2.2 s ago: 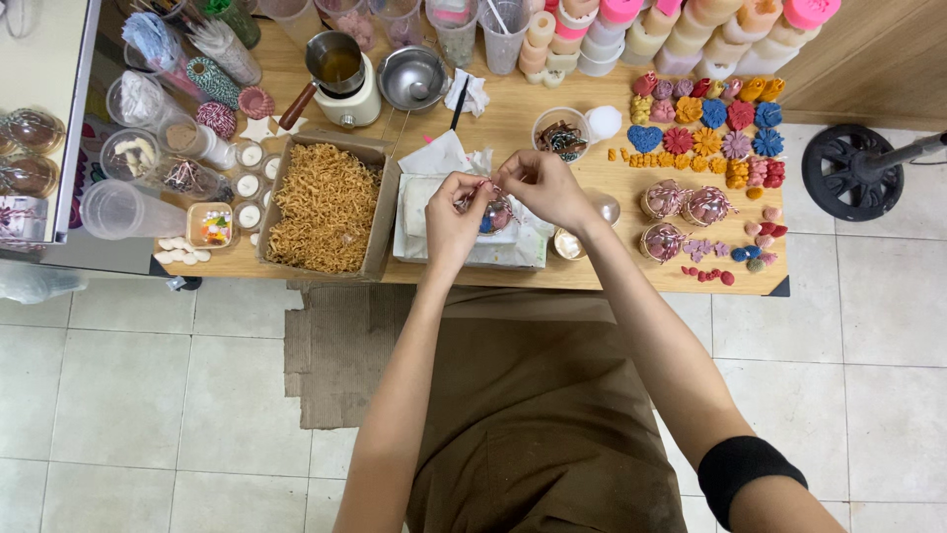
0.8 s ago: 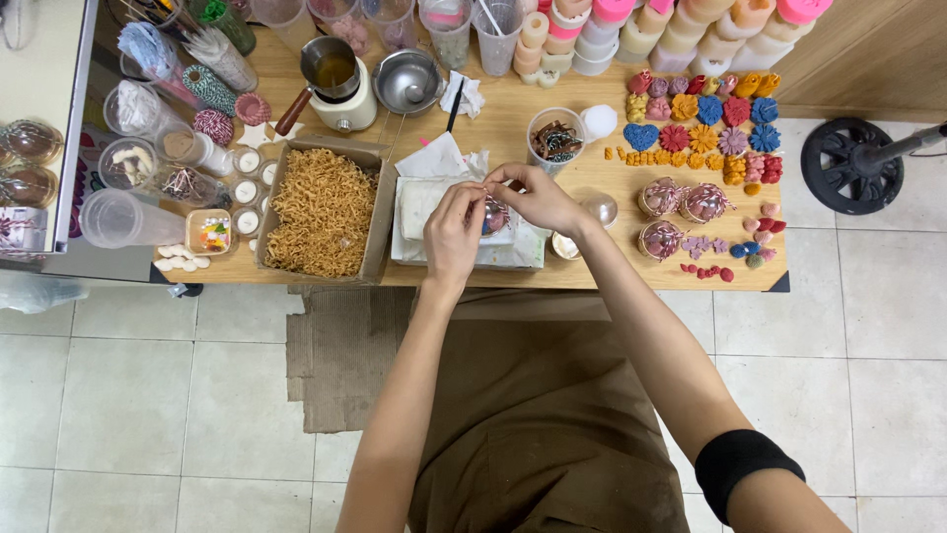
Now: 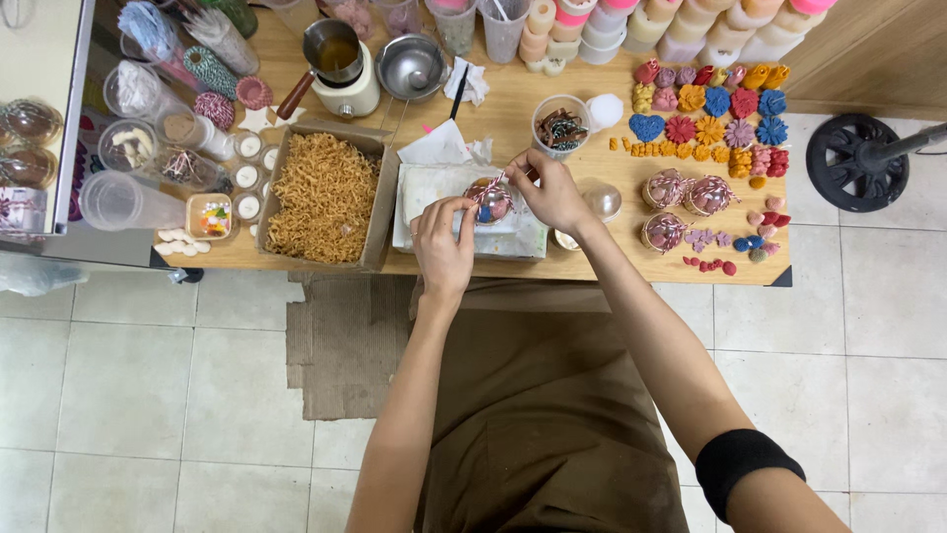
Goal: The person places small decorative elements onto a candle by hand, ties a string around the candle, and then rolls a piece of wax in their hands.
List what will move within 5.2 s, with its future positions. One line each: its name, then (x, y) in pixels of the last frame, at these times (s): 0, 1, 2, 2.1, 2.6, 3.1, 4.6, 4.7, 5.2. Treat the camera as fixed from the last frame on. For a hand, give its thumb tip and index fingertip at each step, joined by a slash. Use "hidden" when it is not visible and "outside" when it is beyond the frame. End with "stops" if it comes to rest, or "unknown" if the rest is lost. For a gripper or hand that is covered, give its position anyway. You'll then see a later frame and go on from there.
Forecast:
decorated candle in clear-domed gold cup: (490, 200) (489, 198) (489, 198) (489, 198) (489, 198) (489, 198) (484, 195) (486, 195) (651, 167)
red and white string: (490, 190) (488, 189) (494, 191) (494, 190) (499, 189) (497, 190) (486, 192) (488, 192) (656, 162)
left hand: (472, 210)/(467, 203) (460, 222)/(448, 197) (519, 246)/(515, 238) (520, 253)/(515, 246) (483, 204)/(479, 193) (479, 212)/(475, 200) (483, 260)/(447, 218) (481, 263)/(445, 222) (483, 289)/(454, 249)
right hand: (509, 170)/(514, 173) (522, 177)/(522, 170) (517, 210)/(521, 199) (516, 212)/(522, 203) (521, 209)/(524, 199) (525, 209)/(527, 203) (507, 211)/(472, 174) (509, 216)/(474, 173) (651, 199)/(654, 136)

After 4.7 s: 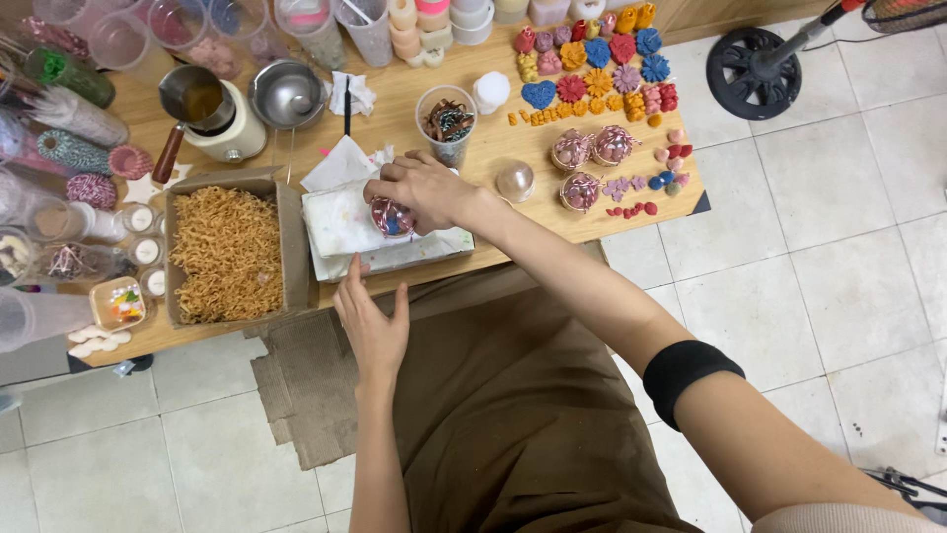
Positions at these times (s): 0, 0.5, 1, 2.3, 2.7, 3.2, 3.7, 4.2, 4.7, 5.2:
decorated candle in clear-domed gold cup: (392, 216) (541, 152) (551, 106) (515, 153) stops
red and white string: (392, 213) (544, 145) (551, 101) (514, 148) stops
small round gold cup: (492, 218) (492, 218) (492, 218) (492, 218) (487, 220) (485, 209) (493, 206) (397, 212) (389, 204) (389, 204)
left hand: (403, 285)/(353, 254) (413, 310)/(372, 279) (441, 301)/(413, 268) (427, 313)/(404, 279) (438, 308)/(418, 275) (436, 306)/(411, 275) (432, 318)/(406, 286) (419, 319)/(391, 289) (418, 317)/(392, 288) (413, 312)/(390, 284)
right hand: (422, 230)/(374, 198) (550, 184)/(535, 123) (549, 137)/(560, 79) (528, 160)/(524, 107) (488, 239)/(483, 190) (484, 227)/(480, 190) (489, 224)/(488, 184) (396, 238)/(385, 180) (398, 200)/(393, 149) (498, 117)/(484, 82)

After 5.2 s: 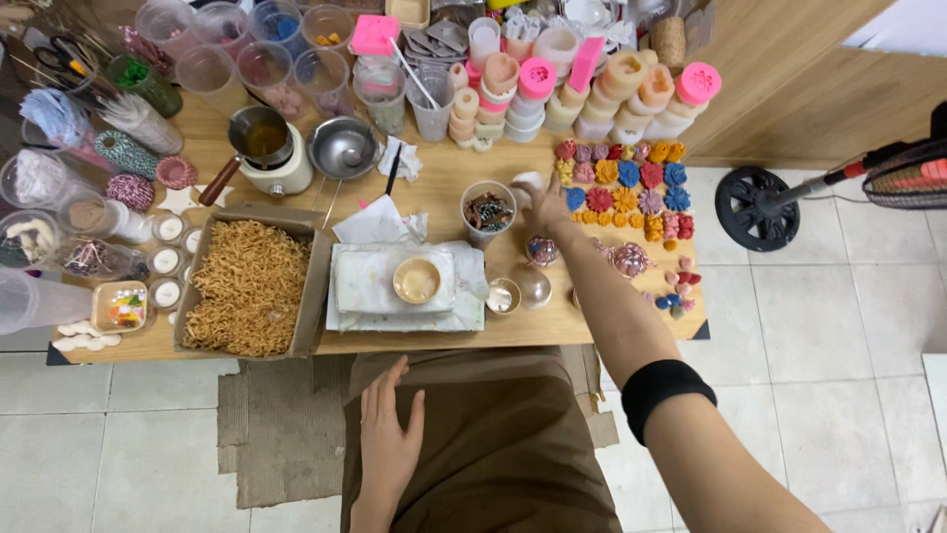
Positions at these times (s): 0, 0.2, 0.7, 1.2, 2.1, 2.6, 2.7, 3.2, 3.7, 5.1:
round white pad: (527, 185) (526, 185) (506, 191) (410, 284) (414, 268) (418, 278) stops
clump of tan shredded paper: hidden hidden hidden hidden hidden hidden hidden hidden (216, 277) (261, 115)
left hand: (420, 393)/(402, 360) (418, 393)/(398, 357) (413, 386)/(387, 346) (410, 392)/(384, 353) (415, 319)/(410, 281) (326, 302)/(326, 273) (263, 286)/(247, 252) (243, 292)/(223, 275) (227, 281)/(208, 270) (240, 283)/(211, 254)
right hand: (525, 209)/(518, 176) (515, 212)/(508, 182) (495, 215)/(525, 185) (408, 306)/(418, 279) (421, 318)/(414, 279) (426, 336)/(405, 293) (420, 336)/(405, 294) (367, 364)/(349, 333) (234, 328)/(198, 250) (258, 111)/(244, 107)

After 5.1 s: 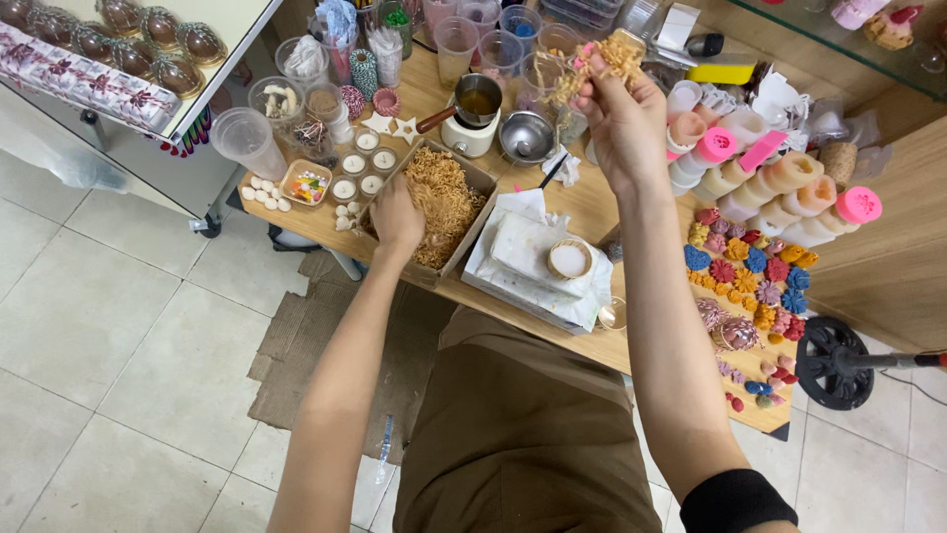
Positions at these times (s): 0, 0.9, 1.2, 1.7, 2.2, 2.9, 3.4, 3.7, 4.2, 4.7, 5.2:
clump of tan shredded paper: (599, 65) (589, 272) (604, 281) (667, 304) (669, 309) (671, 315) (668, 325) stops
left hand: (413, 209)/(404, 176) (578, 248)/(605, 228) (585, 264)/(585, 237) (631, 275)/(681, 274) (645, 292)/(661, 280) (662, 293)/(679, 279) (677, 299)/(685, 278) stops
right hand: (601, 61)/(589, 55) (584, 292)/(602, 255) (634, 307)/(644, 250) (694, 298)/(688, 255) (687, 288)/(684, 255) (707, 298)/(705, 254) (704, 300)/(699, 257) stops

